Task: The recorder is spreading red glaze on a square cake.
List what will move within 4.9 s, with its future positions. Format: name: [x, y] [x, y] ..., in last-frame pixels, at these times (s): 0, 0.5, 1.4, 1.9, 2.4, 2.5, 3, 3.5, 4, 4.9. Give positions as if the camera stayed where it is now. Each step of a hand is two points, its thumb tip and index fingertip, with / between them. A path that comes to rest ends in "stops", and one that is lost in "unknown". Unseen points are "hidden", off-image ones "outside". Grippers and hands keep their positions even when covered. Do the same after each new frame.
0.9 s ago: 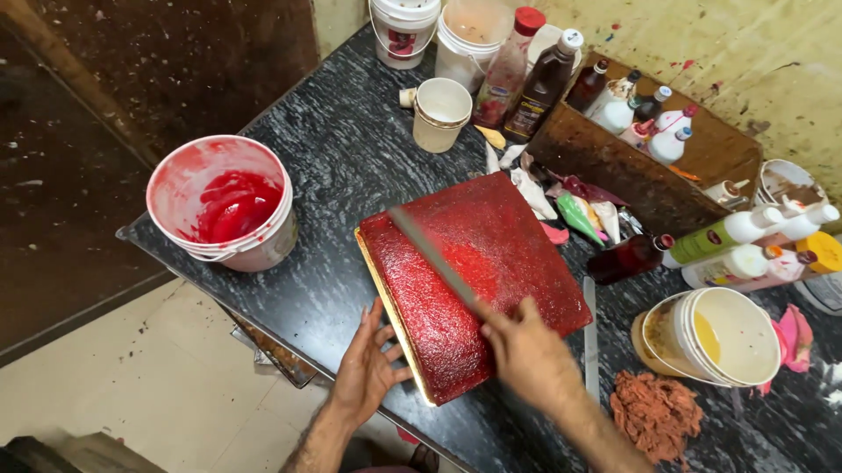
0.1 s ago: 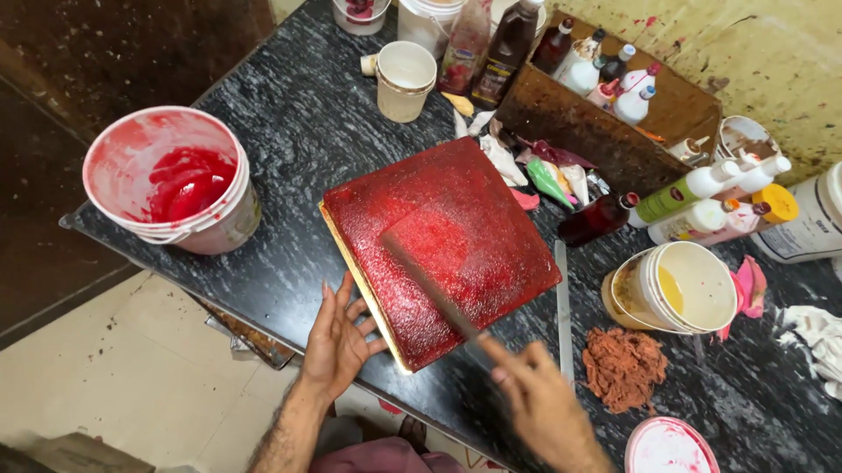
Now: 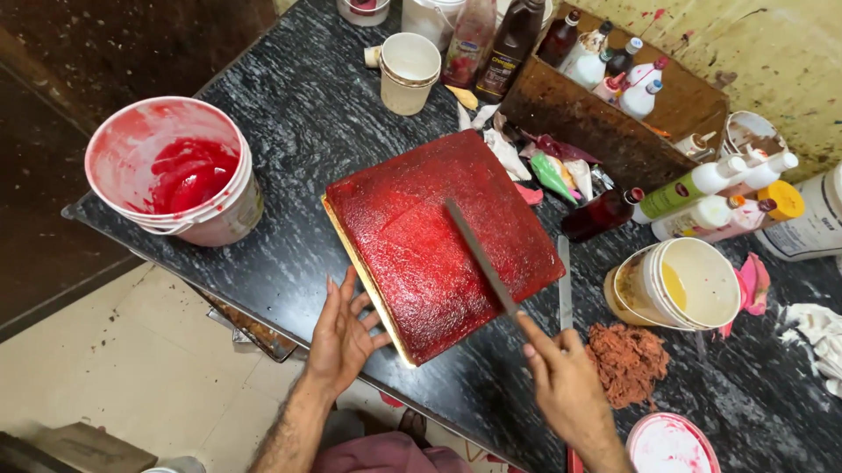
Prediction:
square red glazed cake on gold board: [442, 244] [445, 238] [442, 247] [447, 246] [449, 244] [446, 242] [447, 241] [430, 211] stops
long metal icing spatula: [491, 273] [539, 288] [512, 264] [405, 335] [527, 272] [486, 277] [414, 366] [311, 186] [265, 242] [265, 238]
left hand: [328, 282]/[355, 266] [312, 317]/[386, 303] [315, 290]/[357, 265] [314, 287]/[363, 265] [318, 288]/[361, 264] [315, 291]/[359, 263] [312, 288]/[359, 264] [206, 250]/[127, 209] [202, 256]/[139, 193] [195, 250]/[139, 183]
right hand: [519, 357]/[510, 321] [564, 378]/[562, 342] [540, 343]/[536, 308] [471, 403]/[457, 359] [561, 351]/[557, 319] [529, 361]/[522, 326] [493, 443]/[477, 399] [362, 239]/[343, 212] [323, 315]/[302, 265] [301, 270]/[308, 296]

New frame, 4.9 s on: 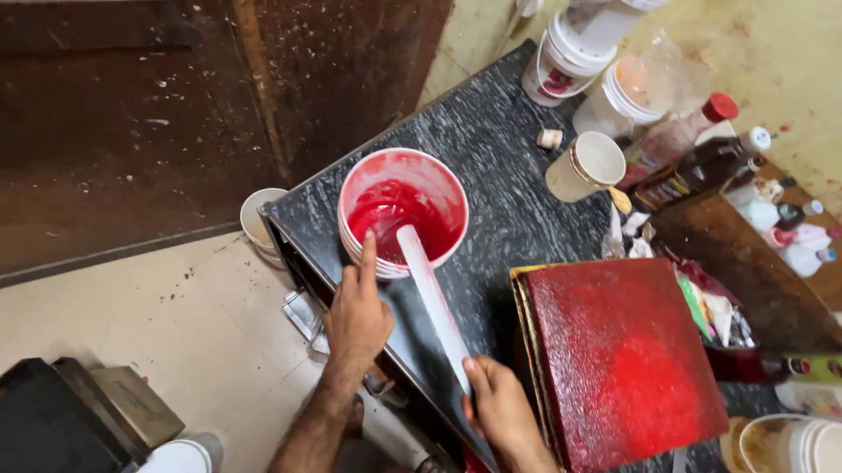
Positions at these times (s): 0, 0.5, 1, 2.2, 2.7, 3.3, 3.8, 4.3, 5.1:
square red glazed cake on gold board: [621, 361] [621, 361] [621, 361] [608, 369] [618, 368] [620, 364] [644, 378] [683, 406] [695, 407]
long metal icing spatula: [438, 313] [571, 405] outside [668, 361] [559, 402] [581, 446] outside [663, 454] [647, 461]
left hand: [378, 303]/[367, 234] [412, 293]/[390, 227] [445, 294]/[443, 234] [494, 322]/[498, 318] [492, 318]/[505, 321] [495, 372]/[515, 363] [476, 382]/[518, 378] [507, 401]/[525, 378] [514, 411]/[528, 386]

